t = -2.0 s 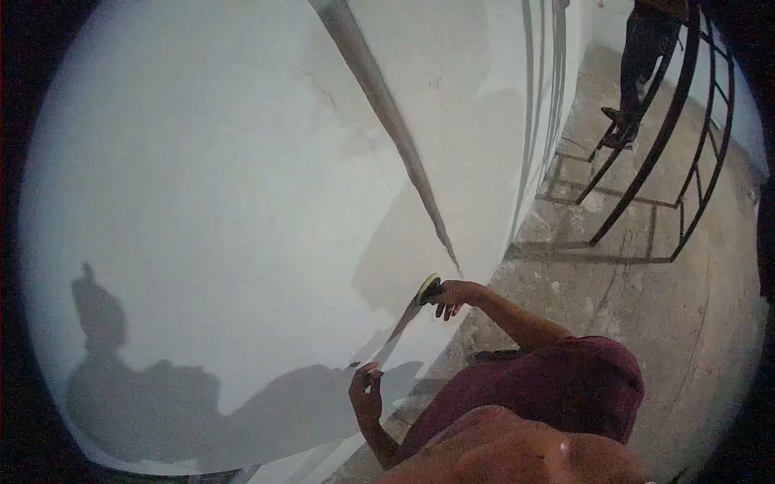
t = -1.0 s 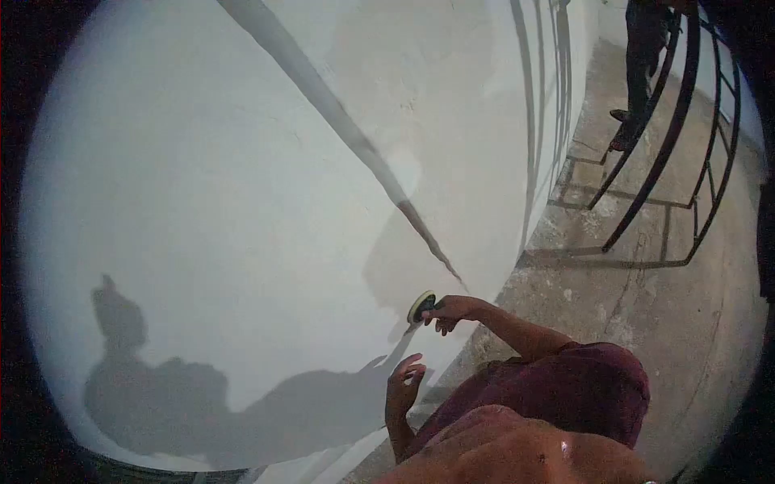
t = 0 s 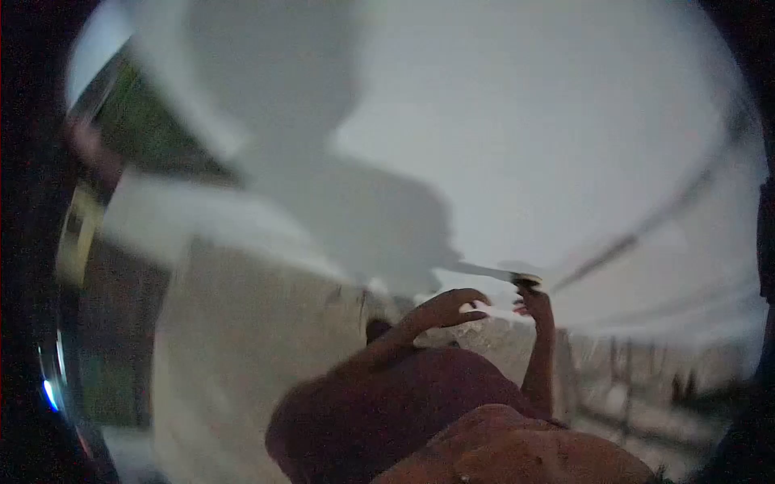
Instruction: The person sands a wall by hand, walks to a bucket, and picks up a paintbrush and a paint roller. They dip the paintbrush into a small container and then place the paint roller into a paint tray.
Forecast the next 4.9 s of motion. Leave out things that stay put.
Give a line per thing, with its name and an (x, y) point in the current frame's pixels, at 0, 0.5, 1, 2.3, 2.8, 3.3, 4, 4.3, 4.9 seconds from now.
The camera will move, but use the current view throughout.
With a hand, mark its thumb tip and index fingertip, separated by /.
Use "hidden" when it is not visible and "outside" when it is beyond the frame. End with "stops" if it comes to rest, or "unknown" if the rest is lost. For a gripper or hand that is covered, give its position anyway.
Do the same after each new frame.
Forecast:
round yellow and black sanding pad: (526, 281) (517, 277) (515, 270) (525, 257) (540, 261) stops
left hand: (484, 316)/(488, 303) (463, 313)/(464, 301) (468, 305)/(472, 293) (467, 294)/(471, 280) (464, 294)/(468, 278) (477, 293)/(481, 280) stops
right hand: (521, 287)/(517, 292) (518, 284)/(510, 289) (512, 277)/(507, 285) (521, 263)/(513, 275) (538, 271)/(531, 279) (538, 273)/(535, 285) (538, 266)/(529, 277) (532, 273)/(530, 284) (537, 266)/(531, 277)

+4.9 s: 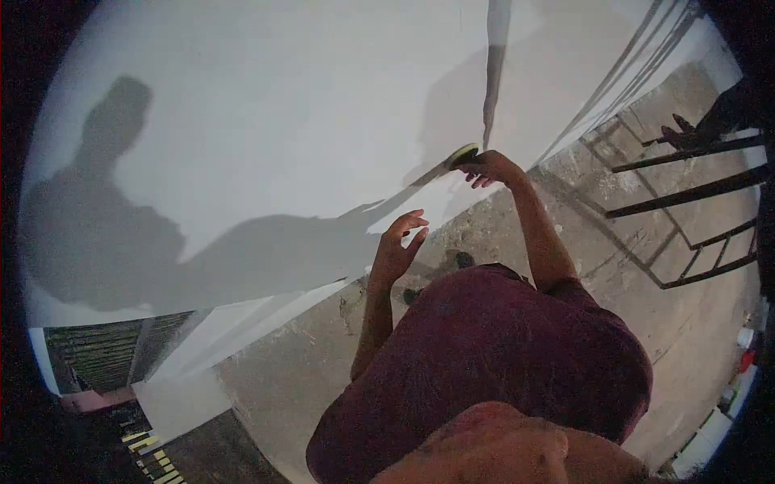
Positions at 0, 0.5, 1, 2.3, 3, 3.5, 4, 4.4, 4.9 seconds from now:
round yellow and black sanding pad: (461, 156) (458, 151) (455, 147) (469, 125) (413, 109) (396, 90) (319, 109) (389, 152) (394, 148)
left hand: (426, 231)/(425, 223) (426, 231)/(424, 222) (424, 230)/(422, 224) (485, 204)/(478, 197) (450, 184)/(455, 182) (398, 143)/(404, 139) (300, 139)/(299, 134) (373, 194)/(369, 192) (391, 177)/(388, 176)
right hand: (461, 162)/(466, 172) (462, 159)/(467, 169) (452, 167)/(459, 168) (464, 136)/(466, 148) (409, 119)/(413, 128) (395, 99)/(400, 107) (318, 109)/(324, 121) (389, 152)/(395, 162) (401, 149)/(399, 157)

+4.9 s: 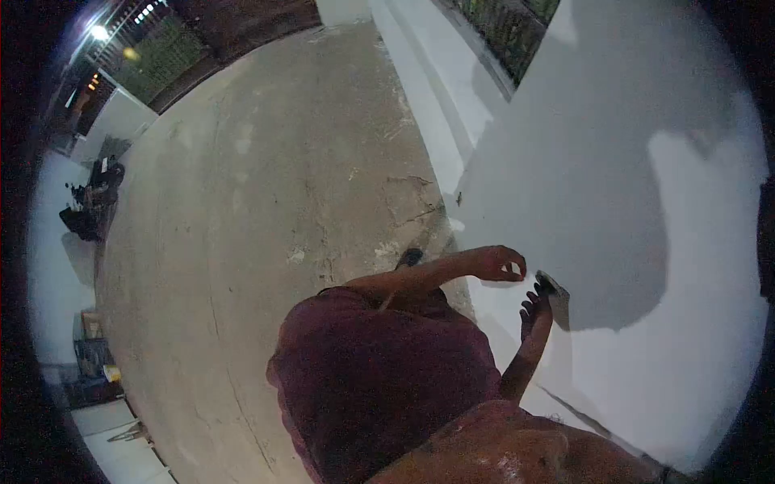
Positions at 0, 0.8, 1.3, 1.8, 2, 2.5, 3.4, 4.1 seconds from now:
round yellow and black sanding pad: (549, 284) (527, 192) (537, 176) (539, 186) (535, 178) (532, 136) (526, 141) (520, 144)
left hand: (521, 280)/(522, 275) (517, 211)/(515, 214) (523, 181)/(521, 184) (521, 193)/(526, 196) (515, 185)/(525, 186) (518, 145)/(523, 148) (522, 142)/(523, 149) (517, 152)/(515, 154)
right hand: (545, 294)/(537, 287) (521, 202)/(513, 193) (534, 183)/(522, 179) (538, 197)/(529, 187) (535, 202)/(521, 193) (524, 215)/(510, 211) (528, 224)/(514, 222) (524, 217)/(510, 215)

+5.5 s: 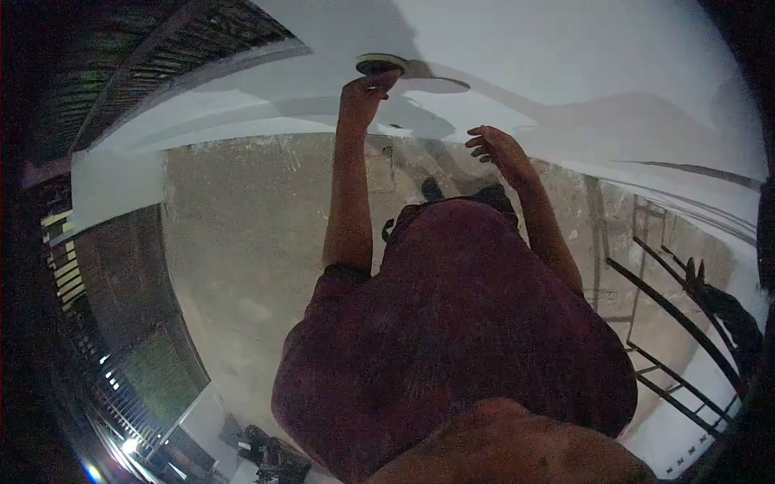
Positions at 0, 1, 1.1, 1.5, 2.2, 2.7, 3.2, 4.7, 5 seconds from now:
round yellow and black sanding pad: (381, 65) (383, 80) (382, 77) (373, 73) (447, 67) (528, 86) (530, 90) (669, 107) (699, 111)
left hand: (395, 81)/(391, 80) (389, 85)/(391, 89) (391, 87)/(391, 89) (393, 86)/(389, 85) (459, 89)/(456, 86) (522, 114)/(512, 110) (476, 126)/(472, 123) stops

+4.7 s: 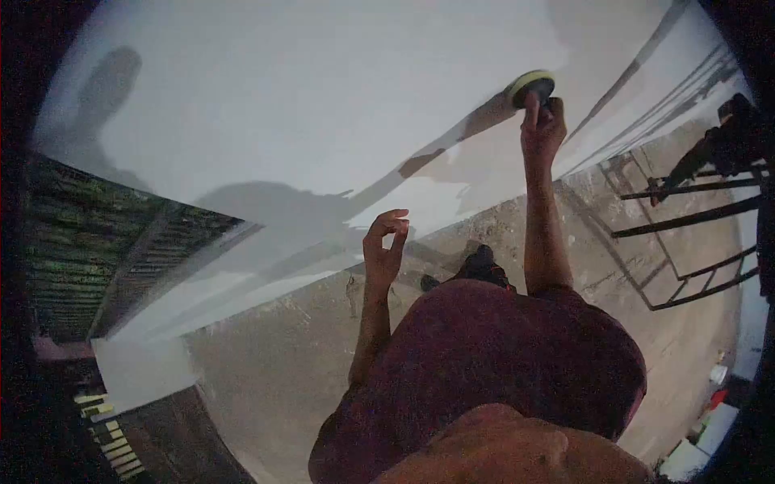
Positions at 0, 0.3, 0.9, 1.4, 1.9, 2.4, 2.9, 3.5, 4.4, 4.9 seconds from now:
round yellow and black sanding pad: (530, 88) (546, 68) hidden hidden (539, 116) (509, 176) (407, 383) (566, 370) (668, 353) (714, 326)
left hand: (406, 225)/(405, 221) (407, 224)/(407, 222) (395, 235)/(396, 235) (407, 223)/(406, 224) (453, 221)/(453, 222) (431, 216)/(431, 217) (300, 268)/(308, 265) (606, 292)/(597, 290) (701, 266)/(692, 266) (723, 284)/(716, 284)
right hand: (531, 94)/(539, 104) (539, 74)/(562, 77) (538, 83)/(562, 63) (537, 92)/(558, 72) (535, 127)/(551, 112) (541, 190)/(515, 173) (401, 428)/(423, 385) (565, 398)/(569, 374) (667, 374)/(670, 354) (715, 344)/(713, 328)

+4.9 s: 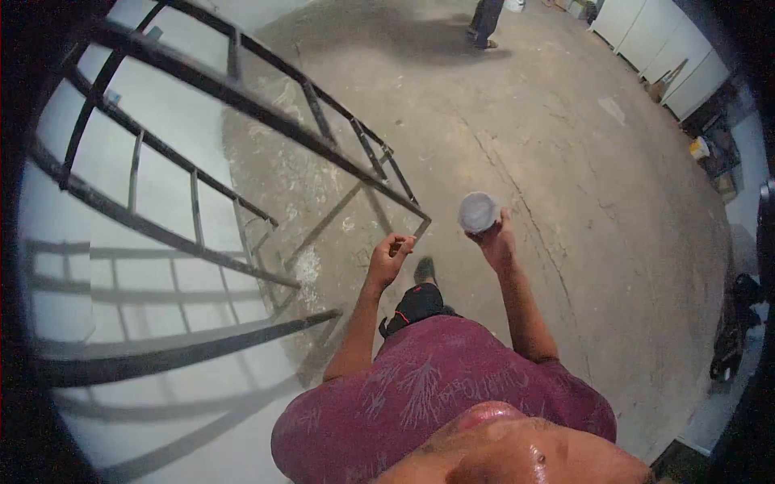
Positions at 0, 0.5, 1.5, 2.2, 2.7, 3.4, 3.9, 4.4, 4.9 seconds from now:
round yellow and black sanding pad: (478, 213) (522, 150) (481, 13) outside outside outside outside outside outside
left hand: (410, 242)/(411, 242) (424, 91)/(425, 95) (436, 1)/(436, 4) outside outside outside outside outside outside
right hand: (507, 210)/(482, 205) (541, 148)/(522, 144) (494, 10)/(481, 11) outside outside outside outside outside outside

